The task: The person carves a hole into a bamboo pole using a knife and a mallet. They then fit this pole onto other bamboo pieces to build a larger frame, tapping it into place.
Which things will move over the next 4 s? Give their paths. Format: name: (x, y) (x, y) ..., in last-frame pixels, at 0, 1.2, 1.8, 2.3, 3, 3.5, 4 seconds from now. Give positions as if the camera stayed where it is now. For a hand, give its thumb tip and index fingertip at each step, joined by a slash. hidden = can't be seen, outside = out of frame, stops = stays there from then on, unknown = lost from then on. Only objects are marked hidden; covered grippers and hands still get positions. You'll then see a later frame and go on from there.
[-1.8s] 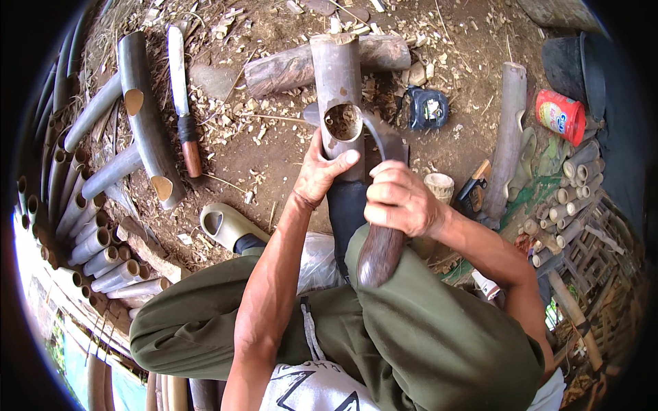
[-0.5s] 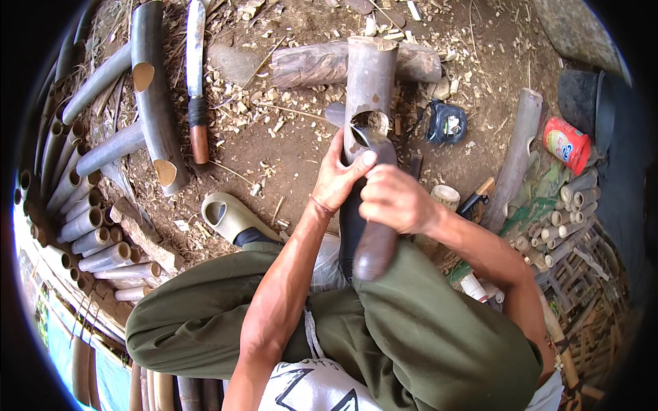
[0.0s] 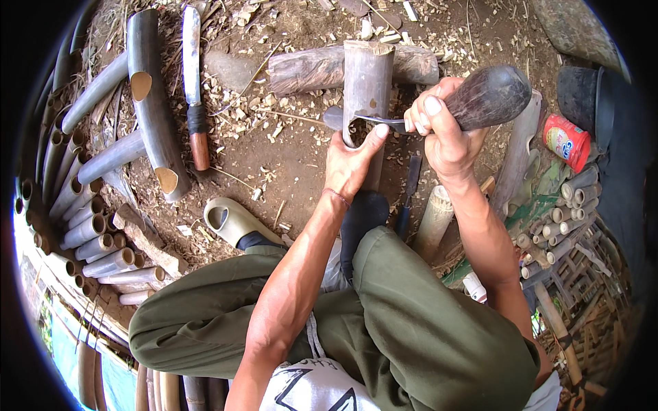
curved carving knife with dark handle: (437, 115) (470, 168) (390, 187) (388, 178) (430, 144) (499, 123) (500, 167)
left hand: (386, 130)/(360, 132) (459, 267)/(433, 227) (370, 167)/(369, 198) (378, 166)/(370, 188) (354, 166)/(366, 180) (202, 112)/(154, 107) (156, 118)/(131, 106)
right hand: (428, 100)/(437, 89) (456, 188)/(450, 149) (380, 206)/(382, 187) (379, 197)/(380, 165) (413, 159)/(412, 154) (488, 133)/(508, 117) (430, 197)/(453, 166)

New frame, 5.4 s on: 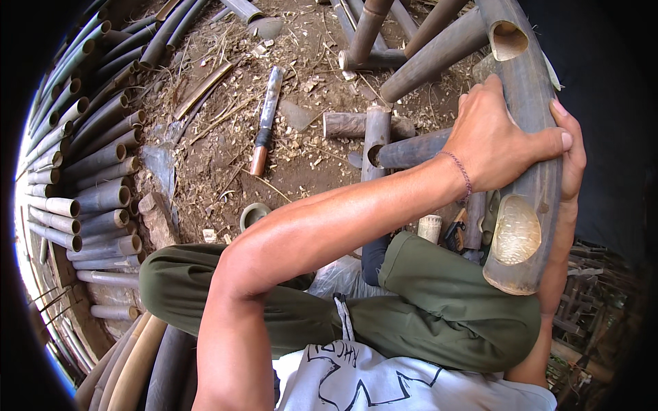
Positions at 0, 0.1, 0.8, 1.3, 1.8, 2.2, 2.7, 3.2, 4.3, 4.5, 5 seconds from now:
bamboo pole with a carved hole: (375, 152) (375, 152) (375, 152) (375, 152) (375, 152) (375, 152) (375, 152) (375, 152) (372, 171) (385, 165) (382, 148)
bamboo frame piece with two rungs: (529, 134) (532, 135) (525, 142) (531, 130) (530, 135) (513, 135) (518, 130) (565, 169) (211, 135) (227, 132) (216, 129)
left hand: (560, 139)/(513, 100) (565, 141)/(518, 102) (513, 201)/(497, 105) (464, 185)/(469, 133) (461, 182)/(464, 132) (454, 189)/(458, 135) (461, 187)/(466, 138) (489, 214)/(511, 169) (177, 167)/(183, 148) (209, 151)/(207, 143) (381, 170)/(359, 145)
right hand: (563, 102)/(527, 85) (563, 101)/(526, 86) (559, 119)/(517, 81) (581, 205)/(552, 52) (606, 209)/(581, 87) (524, 168)/(492, 92) (563, 111)/(524, 83) (561, 113)/(502, 82) (364, 198)/(379, 180) (358, 192)/(375, 170) (415, 152)/(427, 127)

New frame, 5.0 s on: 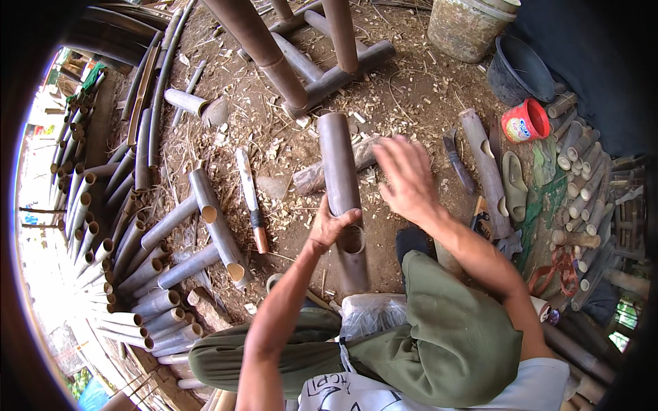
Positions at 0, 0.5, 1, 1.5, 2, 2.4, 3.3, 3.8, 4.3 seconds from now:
bamboo pole with a carved hole: (344, 200) (367, 214) (368, 209) (365, 213) (364, 215) (371, 222) (347, 189) stops
bamboo frame piece with two rungs: (215, 228) (215, 228) (215, 228) (215, 228) (215, 228) (215, 228) (231, 227) (210, 222) (121, 273)
long machete with wooden handle: (251, 201) (251, 201) (271, 181) (559, 146) (565, 166) (583, 219) (455, 180) (427, 176) (365, 165)
left hand: (363, 213)/(342, 190) (367, 211)/(351, 205) (285, 204)/(281, 212) (358, 198)/(338, 199) (367, 194)/(350, 186) (371, 187)/(357, 181) (183, 199)/(196, 213) (189, 185)/(184, 193) (203, 290)/(195, 247)
right hand: (390, 179)/(386, 151) (460, 201)/(469, 182) (376, 196)/(378, 179) (554, 162)/(561, 164) (563, 173)/(566, 174) (579, 231)/(577, 230) (462, 208)/(464, 197) (440, 209)/(443, 186) (335, 235)/(320, 187)

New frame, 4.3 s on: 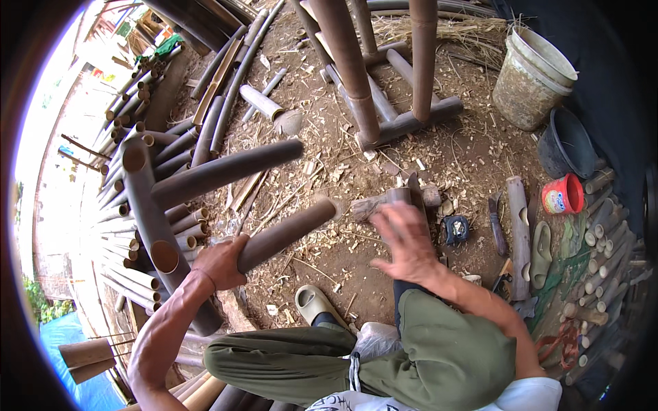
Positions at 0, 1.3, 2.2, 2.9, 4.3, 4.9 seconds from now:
bamboo frame piece with two rungs: (170, 236) (223, 177) (245, 156) (241, 147) (278, 175) (278, 182)
long machete with wooden handle: (419, 209) (419, 209) (435, 202) (435, 170) (516, 204) (510, 208)
left hand: (245, 277)/(248, 237) (187, 219)/(239, 184) (230, 194)/(265, 166) (226, 212)/(272, 166) (283, 186)/(266, 158) (364, 234)/(362, 220)
right hand: (379, 262)/(382, 218) (437, 255)/(454, 233) (447, 262)/(455, 245) (475, 228)/(468, 215) (536, 264)/(545, 237) (583, 229)/(586, 232)

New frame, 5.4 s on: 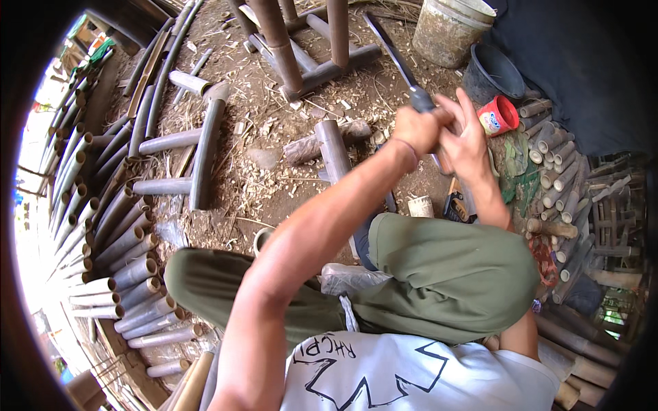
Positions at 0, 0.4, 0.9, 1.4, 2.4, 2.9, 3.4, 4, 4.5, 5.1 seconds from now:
long machete with wooden handle: (409, 80) (268, 71) (286, 108) (292, 152) (288, 158) (288, 160) (292, 161) (282, 161) (297, 196) (297, 197)
pale wooden club mallet: (422, 209) (422, 209) (422, 209) (454, 91) (378, 75) (413, 46) (408, 60) (410, 85) (395, 102) (383, 102)
left hand: (446, 112)/(440, 121) (292, 83)/(282, 93) (280, 123)/(263, 137) (285, 154)/(261, 168) (282, 159)/(260, 170) (282, 163)/(263, 170) (285, 162)/(267, 170) (281, 166)/(262, 167) (276, 204)/(273, 199) (275, 208)/(273, 201)
right hand: (437, 127)/(458, 94) (452, 201)/(467, 180) (424, 259)/(435, 235) (461, 155)/(451, 136) (379, 95)/(384, 59) (385, 69)/(398, 45) (374, 98)/(390, 68) (408, 113)/(414, 90) (400, 135)/(404, 101) (388, 145)/(391, 101)

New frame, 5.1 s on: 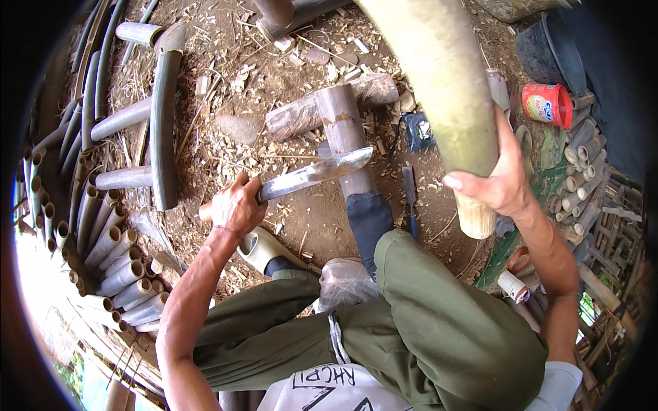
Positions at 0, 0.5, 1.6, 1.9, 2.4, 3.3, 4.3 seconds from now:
long machete with wooden handle: (288, 183) (286, 176) (287, 164) (285, 163) (285, 158) (268, 155) (273, 123)
pale wooden club mallet: (452, 92) (378, 236) (398, 269) (367, 250) (402, 244) (441, 186) (462, 48)
left hand: (260, 202)/(255, 193) (258, 188)/(253, 184) (259, 180)/(254, 172) (257, 181)/(254, 173) (260, 177)/(254, 169) (263, 166)/(245, 171) (257, 132)/(232, 140)
right hand: (447, 181)/(463, 90) (427, 205)/(390, 192) (418, 229)/(388, 227) (429, 224)/(398, 192) (432, 212)/(409, 204) (467, 250)/(478, 198) (421, 99)/(467, 26)

